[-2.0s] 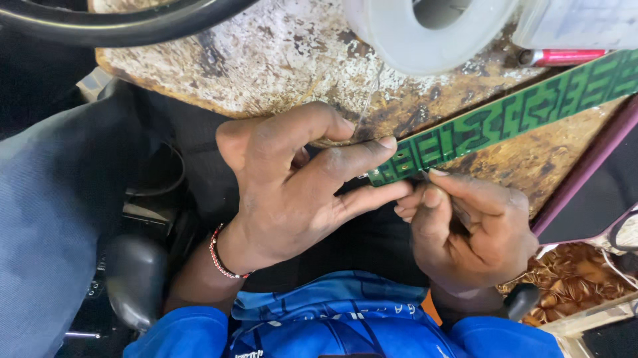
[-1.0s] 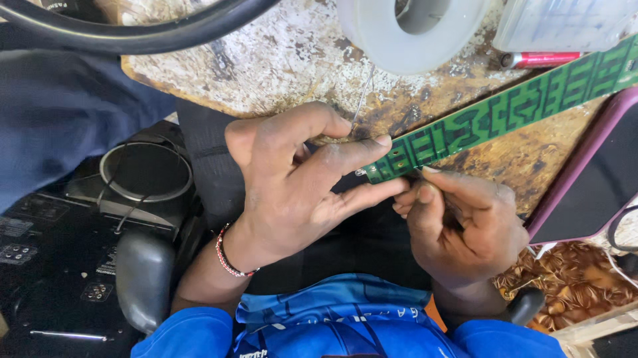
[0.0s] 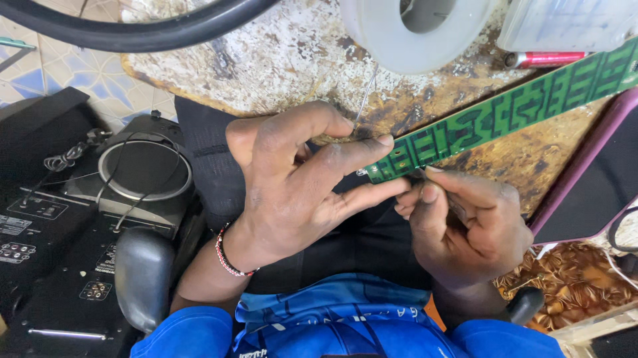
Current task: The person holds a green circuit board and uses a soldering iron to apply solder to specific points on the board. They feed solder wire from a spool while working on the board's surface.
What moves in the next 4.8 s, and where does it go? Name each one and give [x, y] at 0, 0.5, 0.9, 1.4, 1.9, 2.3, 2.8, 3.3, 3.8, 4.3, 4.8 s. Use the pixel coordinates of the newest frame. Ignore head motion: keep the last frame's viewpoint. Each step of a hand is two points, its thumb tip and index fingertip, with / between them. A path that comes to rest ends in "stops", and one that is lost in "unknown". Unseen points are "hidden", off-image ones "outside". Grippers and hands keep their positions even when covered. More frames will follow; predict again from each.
small metal scalpel blade: [422, 174] [426, 176] [470, 197] [457, 192] [423, 174] stops
right hand: [434, 182]/[440, 173] [439, 181]/[442, 177] [475, 215]/[491, 206] [470, 207]/[478, 191] [436, 181]/[438, 172] stops

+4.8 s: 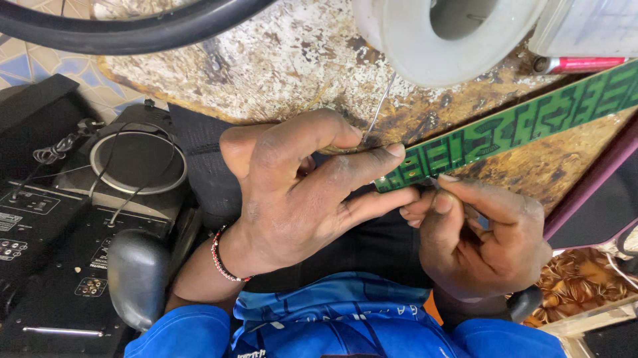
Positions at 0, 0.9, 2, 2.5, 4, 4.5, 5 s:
small metal scalpel blade: [436, 183] [429, 209] [429, 196] [434, 216] [434, 207] [429, 203] [438, 202]
left hand: [411, 194]/[389, 152] [411, 240]/[385, 191] [412, 240]/[394, 190] [413, 235]/[390, 200] [412, 225]/[390, 189] [415, 228]/[392, 189] [406, 208]/[383, 172]
right hand: [447, 192]/[450, 180] [446, 211]/[441, 203] [431, 210]/[452, 205] [434, 230]/[452, 223] [431, 223]/[451, 217] [445, 218]/[458, 211] [443, 230]/[456, 213]

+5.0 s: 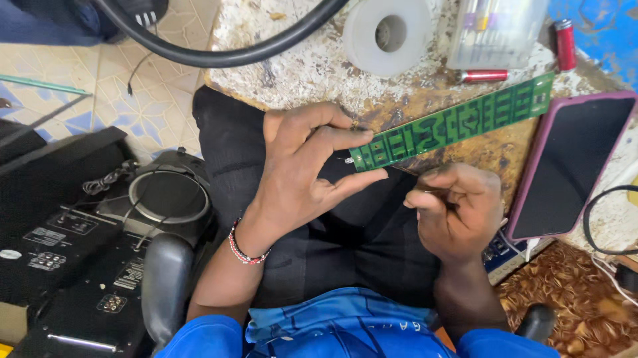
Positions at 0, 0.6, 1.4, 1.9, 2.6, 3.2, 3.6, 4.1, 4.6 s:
right hand: [415, 191]/[427, 187] [408, 183]/[406, 169] [408, 170]/[413, 167] stops

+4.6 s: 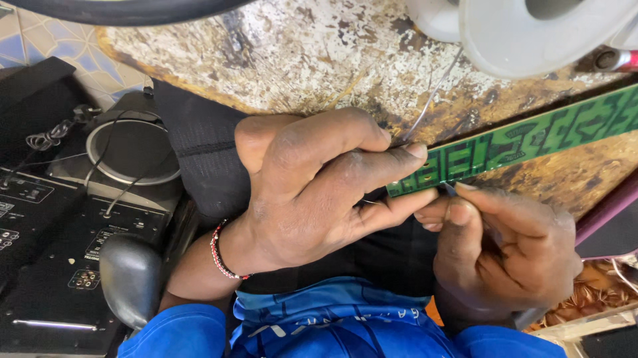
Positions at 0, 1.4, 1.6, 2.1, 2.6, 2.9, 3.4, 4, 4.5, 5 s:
small metal scalpel blade: [451, 190] [450, 188] [449, 189] [447, 189] [448, 189] [449, 188] [449, 189] [448, 190] [449, 189] [499, 217]
right hand: [466, 198]/[465, 184] [462, 194]/[467, 183] [458, 196]/[465, 183] [459, 196]/[465, 184] [460, 197]/[468, 184] [463, 194]/[468, 185] [460, 195]/[467, 183] [462, 192]/[463, 180] [462, 192]/[465, 179] [492, 240]/[479, 207]

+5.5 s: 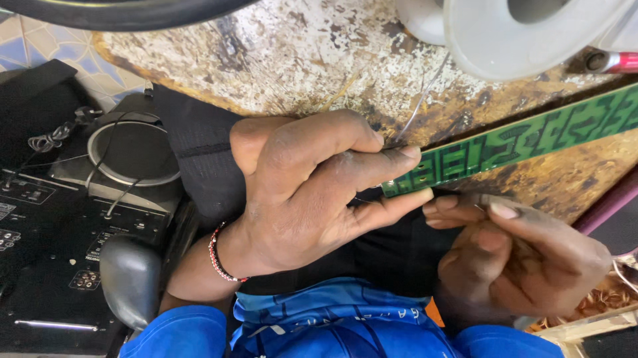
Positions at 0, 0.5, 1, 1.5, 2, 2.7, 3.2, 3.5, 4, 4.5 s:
small metal scalpel blade: [481, 207] [445, 189] [448, 188] [446, 189] [444, 187] [445, 188] [445, 188] [447, 192] [549, 215] [568, 194]
left hand: [428, 186]/[400, 154] [427, 191]/[402, 151] [425, 192]/[402, 150] [424, 190]/[401, 149] [426, 189]/[400, 149] [426, 193]/[400, 150] [427, 195]/[402, 152] [427, 194]/[402, 154] [443, 232]/[416, 161] unknown
right hand: [492, 224]/[497, 196] [467, 199]/[461, 185] [467, 197]/[459, 182] [468, 196]/[460, 184] [463, 196]/[454, 180] [466, 194]/[455, 181] [468, 196]/[458, 183] [472, 205]/[462, 187] [563, 270]/[575, 225] [594, 267]/outside

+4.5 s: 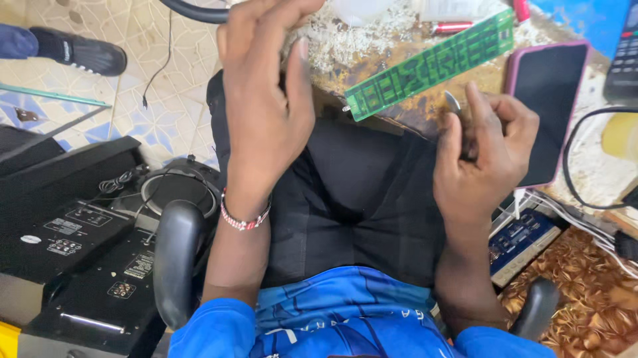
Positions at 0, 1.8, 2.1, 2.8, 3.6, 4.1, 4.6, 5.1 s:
white spool of solder wire: [357, 9] [331, 141] [337, 127] [335, 107] [329, 104] [328, 107] stops
soldering iron: hidden hidden [554, 256] [514, 190] [515, 194] [526, 204] stops
left hand: [297, 43]/[317, 13] [366, 141]/[358, 132] [371, 126]/[354, 115] [357, 107]/[355, 110] [349, 101]/[347, 107] [351, 103]/[346, 110] stops
right hand: [459, 119]/[470, 90] outside [582, 297]/[582, 260] [556, 220]/[542, 215] [538, 216]/[524, 224] [560, 234]/[543, 240] [557, 236]/[551, 240] [552, 227]/[528, 230]

